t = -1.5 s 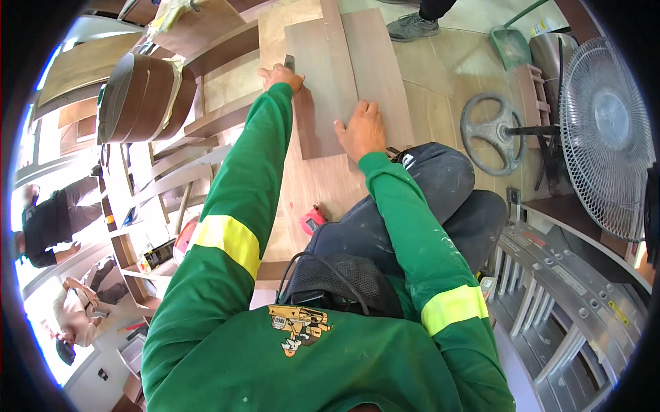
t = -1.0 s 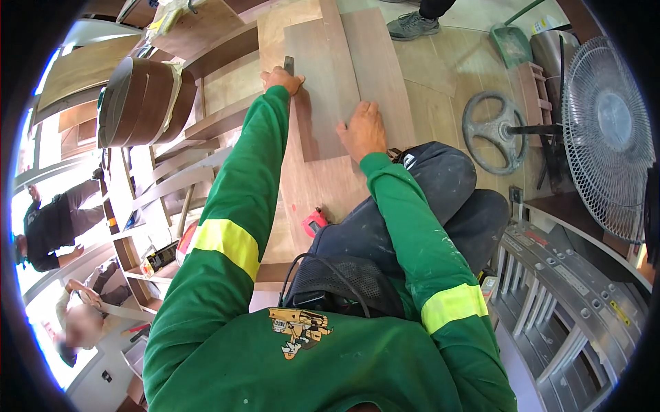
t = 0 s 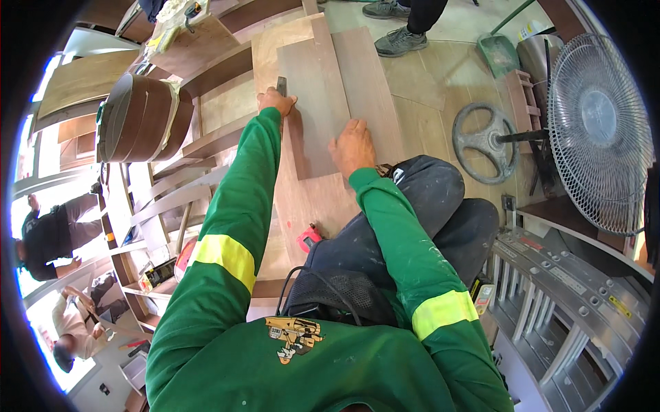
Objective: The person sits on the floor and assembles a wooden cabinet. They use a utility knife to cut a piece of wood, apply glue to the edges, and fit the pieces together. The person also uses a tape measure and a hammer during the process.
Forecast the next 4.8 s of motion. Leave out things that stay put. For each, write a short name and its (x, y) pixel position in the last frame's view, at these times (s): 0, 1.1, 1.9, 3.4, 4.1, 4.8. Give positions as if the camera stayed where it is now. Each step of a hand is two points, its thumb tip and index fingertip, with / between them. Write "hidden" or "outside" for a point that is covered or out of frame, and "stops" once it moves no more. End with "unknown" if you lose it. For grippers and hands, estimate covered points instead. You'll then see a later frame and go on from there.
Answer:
wooden-handled chisel: (282, 88) (281, 111) stops
brown laminate offcut: (369, 93) (369, 93) (358, 109) (365, 111) (363, 120) (361, 113)
left hand: (295, 98)/(273, 94) (338, 80)/(328, 66) (337, 85)/(327, 71) (333, 69)/(323, 55) stops
right hand: (337, 140)/(351, 129) (349, 125)/(360, 115) (378, 96)/(380, 108) (363, 45)/(368, 58) (358, 51)/(356, 66) (355, 61)/(355, 71)

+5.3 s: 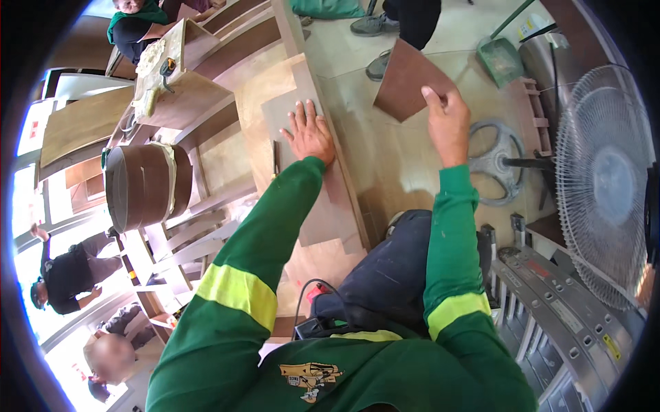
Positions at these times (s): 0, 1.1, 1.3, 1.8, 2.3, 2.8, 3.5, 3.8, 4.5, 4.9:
wooden-handled chisel: (275, 163) (275, 163) (275, 163) (275, 163) (275, 163) (254, 160) (250, 233) (262, 215) (263, 221) (263, 221)
brown laminate offcut: (410, 80) (526, 284) (527, 307) (199, 296) (181, 309) (182, 293) stops
left hand: (320, 118)/(308, 101) (355, 280)/(358, 263) (374, 311)/(368, 273) (254, 328)/(251, 303) (177, 306)/(184, 311) (255, 183)/(240, 179) (249, 249)/(242, 247) (254, 225)/(250, 222) (332, 293)/(334, 277) (312, 293)/(302, 279)
right hand: (427, 92)/(432, 90) (536, 314)/(533, 310) (542, 340)/(547, 332) (264, 406)/(246, 363) (447, 217)/(458, 197) (453, 218)/(468, 203) (470, 215)/(480, 206) (440, 219)/(451, 208) (467, 220)/(478, 209) (450, 215)/(462, 202)

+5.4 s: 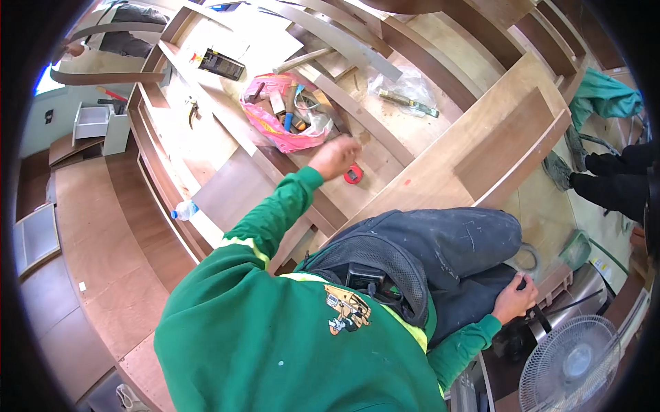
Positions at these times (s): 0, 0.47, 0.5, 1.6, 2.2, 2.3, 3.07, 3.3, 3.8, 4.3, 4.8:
wooden hand plane: hidden hidden hidden (276, 107) (276, 107) (276, 107) (276, 107) (276, 102) (283, 99) (415, 169) (515, 294)
left hand: (351, 159)/(355, 146) (285, 145)/(273, 144) (283, 146)/(272, 145) (283, 111)/(271, 114) (324, 128)/(320, 122) (322, 121)/(315, 117) (319, 108)/(312, 99) (309, 100)/(305, 93) (263, 88)/(265, 91) (378, 126)/(387, 122) (507, 194)/(520, 180)
right hand: (521, 274)/(527, 277) (523, 280)/(528, 285) (523, 281)/(528, 285) (521, 292)/(524, 297) (521, 292)/(524, 297) (521, 292)/(525, 297) (519, 292)/(523, 297) (520, 291)/(523, 295) (518, 287)/(525, 290) (467, 227)/(447, 207) (501, 275)/(496, 257)

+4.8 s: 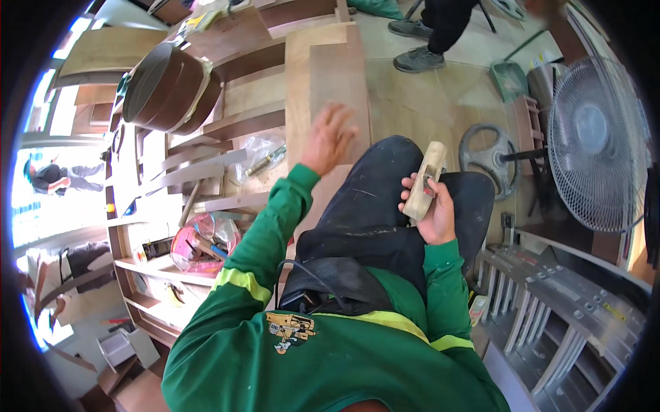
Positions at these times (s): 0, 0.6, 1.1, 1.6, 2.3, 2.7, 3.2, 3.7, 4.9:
grey-brown laminate panel: (332, 88) (328, 104) (331, 102) (325, 93) (325, 95) (326, 96) (338, 97) (332, 104) (332, 104)
wooden hand plane: (425, 181) (444, 185) (397, 99) (343, 139) (349, 144) (350, 144) (352, 134) (245, 224) (201, 253)
left hand: (355, 133)/(351, 114) (321, 132)/(304, 122) (325, 132)/(309, 119) (318, 134)/(307, 121) (317, 132)/(308, 121) (319, 133)/(309, 120) (323, 137)/(318, 127) (255, 212)/(255, 206) (250, 247)/(247, 240)
right hand: (431, 181)/(413, 174) (433, 185)/(427, 175) (373, 120)/(396, 110) (347, 143)/(358, 130) (344, 155)/(361, 138) (345, 153)/(362, 140) (346, 141)/(367, 139) (308, 166)/(308, 175) (332, 155)/(324, 166)

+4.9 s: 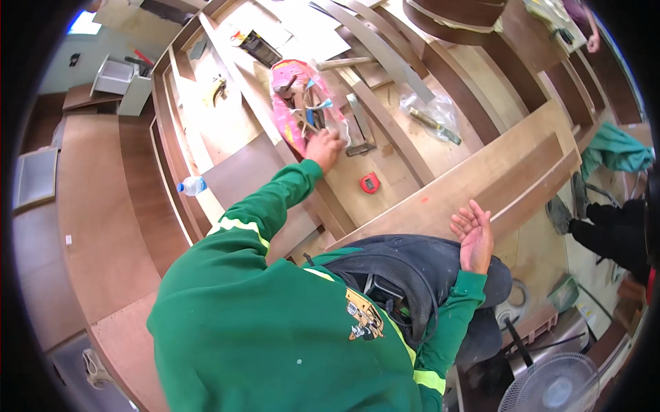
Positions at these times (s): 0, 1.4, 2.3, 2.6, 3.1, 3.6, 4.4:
left hand: (336, 149)/(341, 142) (364, 72)/(374, 76) (408, 85)/(413, 83) (224, 107)/(232, 103) (240, 103)/(248, 106) (337, 121)/(327, 103) (280, 131)/(266, 105)

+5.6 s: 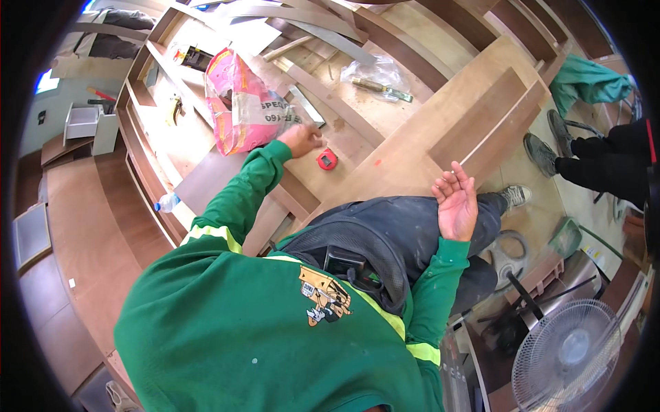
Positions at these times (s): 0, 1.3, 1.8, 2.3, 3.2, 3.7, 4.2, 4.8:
brown laminate offcut: (251, 37) (251, 37) (251, 37) (251, 37) (251, 37) (253, 32) (231, 37) (220, 46)
pink plastic tool bag: (245, 105) (234, 92) stops
left hand: (321, 147)/(319, 129) (363, 92)/(362, 82) (365, 96)/(358, 85) (339, 64)/(336, 64) (285, 39)/(292, 38) (269, 36)/(281, 34) (258, 37)/(267, 36) (271, 39)/(275, 40)

